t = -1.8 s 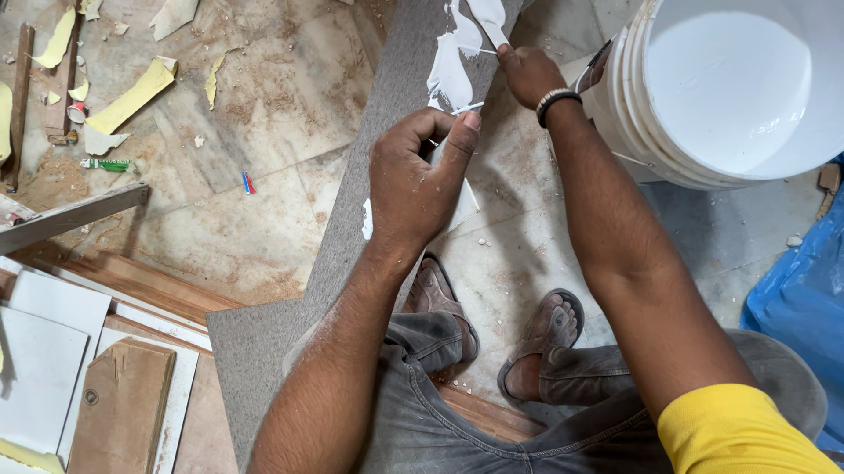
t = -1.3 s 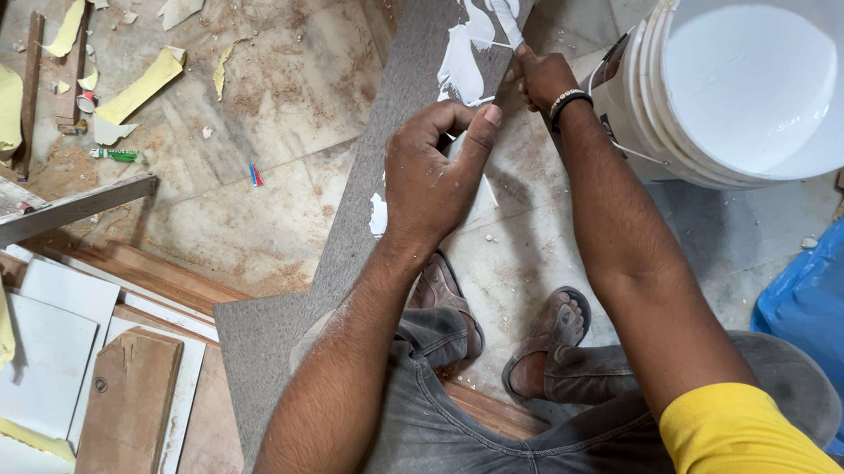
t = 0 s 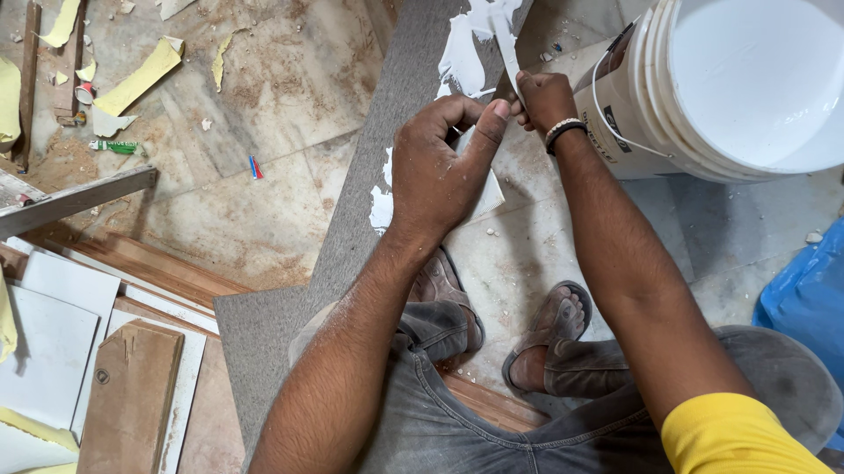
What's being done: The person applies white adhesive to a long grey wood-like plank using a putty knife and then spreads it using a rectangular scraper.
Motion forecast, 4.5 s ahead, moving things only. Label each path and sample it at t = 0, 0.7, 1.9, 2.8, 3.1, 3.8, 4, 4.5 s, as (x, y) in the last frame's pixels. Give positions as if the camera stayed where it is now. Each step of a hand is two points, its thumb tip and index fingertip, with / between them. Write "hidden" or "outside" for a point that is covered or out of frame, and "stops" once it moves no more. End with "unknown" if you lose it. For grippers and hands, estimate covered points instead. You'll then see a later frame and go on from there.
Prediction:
long metal putty knife blade: (512, 66) (546, 181) (732, 128) outside stops
off-white rectangular scraper: (487, 192) (483, 174) (460, 191) (635, 155) (637, 172) (713, 143) (632, 164) (669, 161)
left hand: (504, 110)/(497, 131) (496, 91)/(487, 121) (466, 88)/(488, 125) (589, 197)/(576, 197) (592, 208)/(583, 203) (603, 216)/(593, 219) (604, 219)/(594, 218) (600, 229)/(591, 234)
right hand: (517, 69)/(513, 97) (562, 155)/(559, 172) (683, 91)/(700, 79) (663, 149)/(653, 143) (675, 167)/(656, 150) (753, 139)/(739, 113) (662, 167)/(668, 151) (697, 158)/(697, 139)

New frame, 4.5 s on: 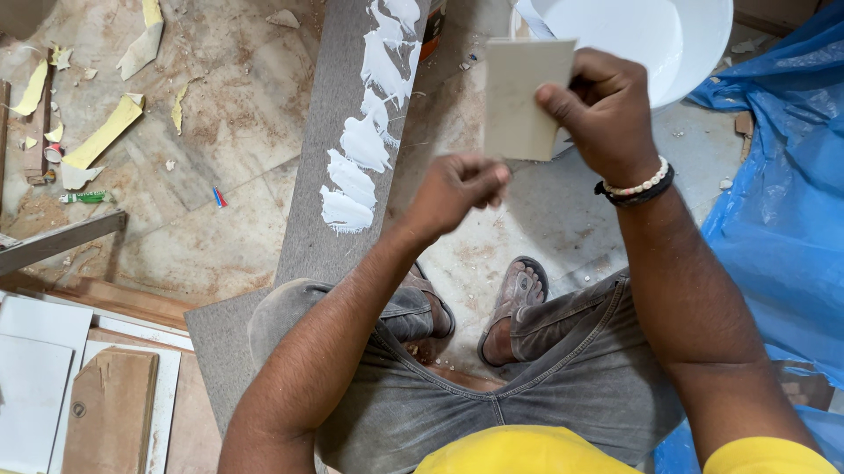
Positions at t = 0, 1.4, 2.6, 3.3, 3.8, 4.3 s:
off-white rectangular scraper: (525, 100) (535, 121) (546, 163) (513, 153) (499, 144) (512, 162)
left hand: (505, 179)/(505, 190) (491, 165)/(488, 170) (516, 174)/(505, 175) (482, 151)/(478, 159) (467, 140)/(467, 146) (489, 152)/(473, 148)
right hand: (539, 91)/(543, 80) (539, 116)/(542, 104) (544, 163)/(539, 144) (509, 150)/(516, 132) (498, 139)/(503, 133) (507, 161)/(508, 145)

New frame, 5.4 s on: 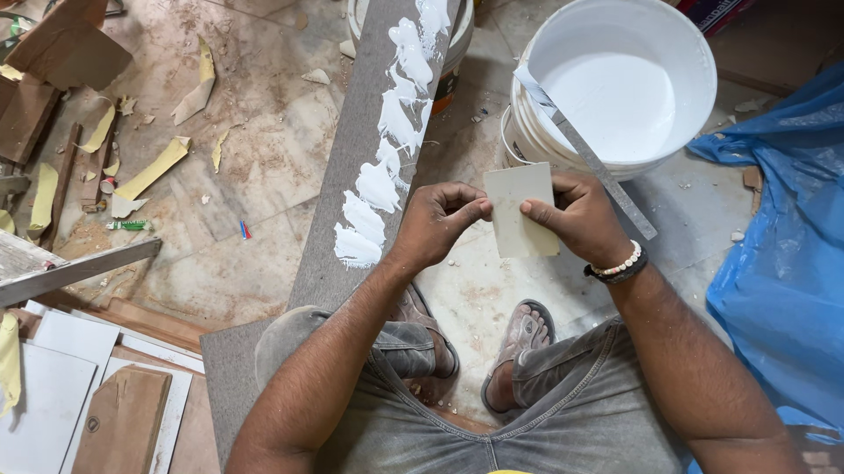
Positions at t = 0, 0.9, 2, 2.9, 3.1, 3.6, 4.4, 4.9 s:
off-white rectangular scraper: (521, 211) (509, 165) (525, 196) (549, 178) (629, 162) (507, 230) outside outside
left hand: (487, 205)/(488, 208) (488, 213)/(482, 211) (487, 218)/(481, 224) (498, 233)/(491, 242) (513, 258)/(516, 267) (447, 211)/(491, 220) outside outside
right hand: (524, 207)/(520, 191) (509, 211)/(509, 210) (519, 207)/(523, 192) (557, 181)/(553, 180) (621, 162)/(621, 152) (503, 224)/(505, 226) outside outside

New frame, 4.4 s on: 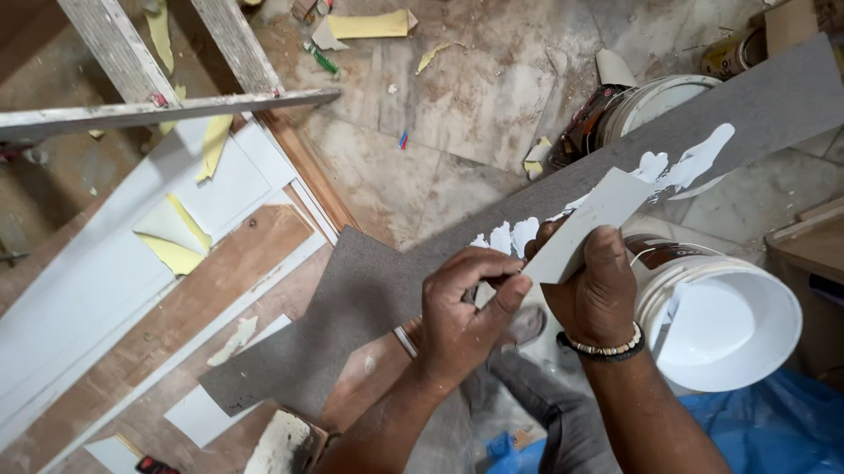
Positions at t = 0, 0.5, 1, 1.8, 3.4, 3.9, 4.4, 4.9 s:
off-white rectangular scraper: (587, 226) (729, 134) (830, 254) (597, 255) hidden (708, 172) (706, 105) (696, 185)
long grey laminate plank: (554, 204) (554, 204) (554, 204) (554, 204) (561, 209) (565, 209) (555, 214) (547, 224)
left hand: (525, 284)/(517, 266) (573, 174)/(577, 198) (669, 177)/(687, 152) (692, 127)/(681, 131) (685, 118)/(696, 117) (686, 120)/(700, 116) (674, 122)/(677, 126) (658, 128)/(655, 140)
right hand: (612, 233)/(570, 222) (744, 149)/(722, 132) (825, 262)/(818, 252) (605, 245)/(602, 249) unknown

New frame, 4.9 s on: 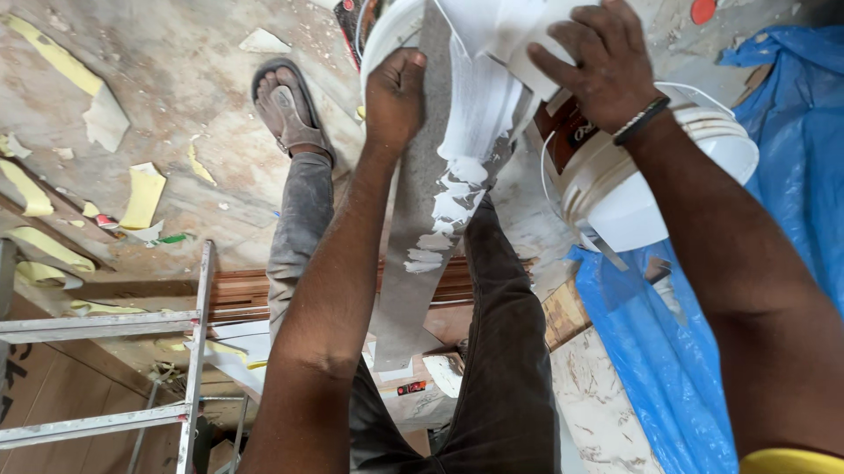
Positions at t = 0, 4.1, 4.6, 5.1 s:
long grey laminate plank: (438, 178) (437, 190) (432, 203) (438, 196)
left hand: (423, 49)/(436, 58) (429, 111)/(429, 103) (420, 113)/(421, 105) (425, 106)/(427, 96)
right hand: (568, 62)/(542, 57) (500, 34)/(512, 4) (409, 49)/(422, 36) (500, 22)/(516, 11)

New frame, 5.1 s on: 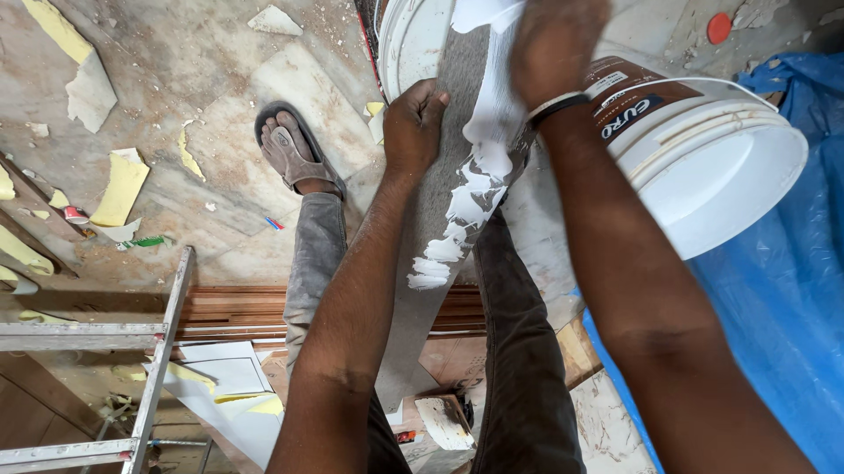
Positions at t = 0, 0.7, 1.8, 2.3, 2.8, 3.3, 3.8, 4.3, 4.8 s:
off-white rectangular scraper: hidden (527, 60) hidden (525, 152) (478, 135) (428, 118) (376, 100) hidden hidden
long grey laminate plank: (455, 191) (452, 186) (454, 211) (453, 215) (458, 221) (459, 219) (452, 224) (461, 205) (459, 198)
left hand: (447, 86)/(449, 76) (411, 135)/(382, 126) (423, 198)/(422, 207) (421, 198)/(422, 208) (434, 200)/(429, 209) (436, 196)/(428, 203) (435, 190)/(428, 199) (445, 176)/(431, 182) (440, 158)/(430, 162)
right hand: (529, 6)/outside (543, 83)/(529, 37) unknown

